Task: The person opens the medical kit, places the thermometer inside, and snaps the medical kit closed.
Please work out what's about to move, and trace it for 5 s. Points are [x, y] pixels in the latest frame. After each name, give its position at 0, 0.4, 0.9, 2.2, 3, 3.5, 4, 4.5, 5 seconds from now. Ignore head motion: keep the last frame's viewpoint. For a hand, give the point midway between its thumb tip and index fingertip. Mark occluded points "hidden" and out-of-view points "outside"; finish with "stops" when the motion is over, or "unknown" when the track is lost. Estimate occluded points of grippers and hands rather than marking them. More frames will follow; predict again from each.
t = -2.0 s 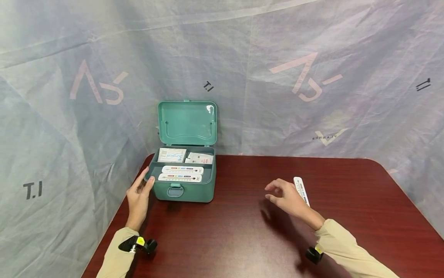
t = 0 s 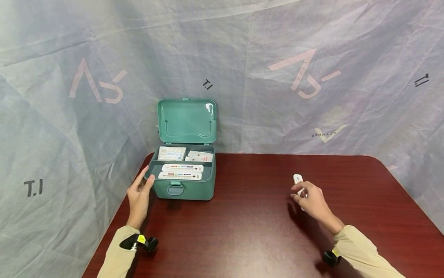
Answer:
white thermometer in clear case: [300, 189] [300, 191] [301, 191] [297, 192] [285, 188] [282, 189] [278, 189] [274, 188] [268, 188]
right hand: [294, 194] [300, 193] [302, 194] [304, 202] [294, 198] [290, 199] [286, 200] [281, 198] [276, 199]

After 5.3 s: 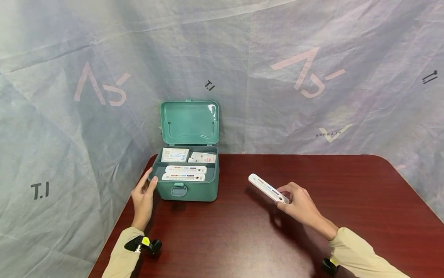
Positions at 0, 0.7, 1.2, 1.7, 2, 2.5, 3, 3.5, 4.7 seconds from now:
white thermometer in clear case: [268, 189] [262, 188] [257, 187] [253, 185] [250, 182] [244, 180] [237, 178] [228, 176] [215, 170]
right hand: [278, 199] [272, 198] [268, 196] [265, 194] [263, 191] [256, 189] [249, 186] [240, 182] [226, 175]

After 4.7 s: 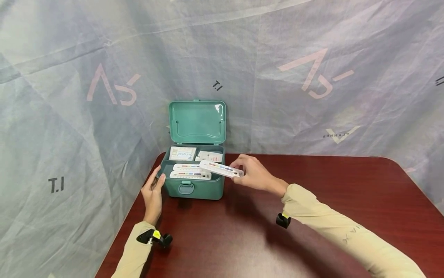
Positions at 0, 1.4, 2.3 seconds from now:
white thermometer in clear case: [221, 169] [205, 164] [199, 166]
right hand: [232, 174] [216, 165] [210, 168]

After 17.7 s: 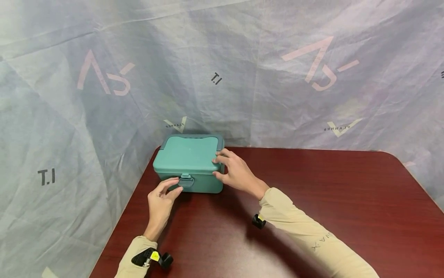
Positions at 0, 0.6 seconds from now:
left hand: [180, 186] [179, 176]

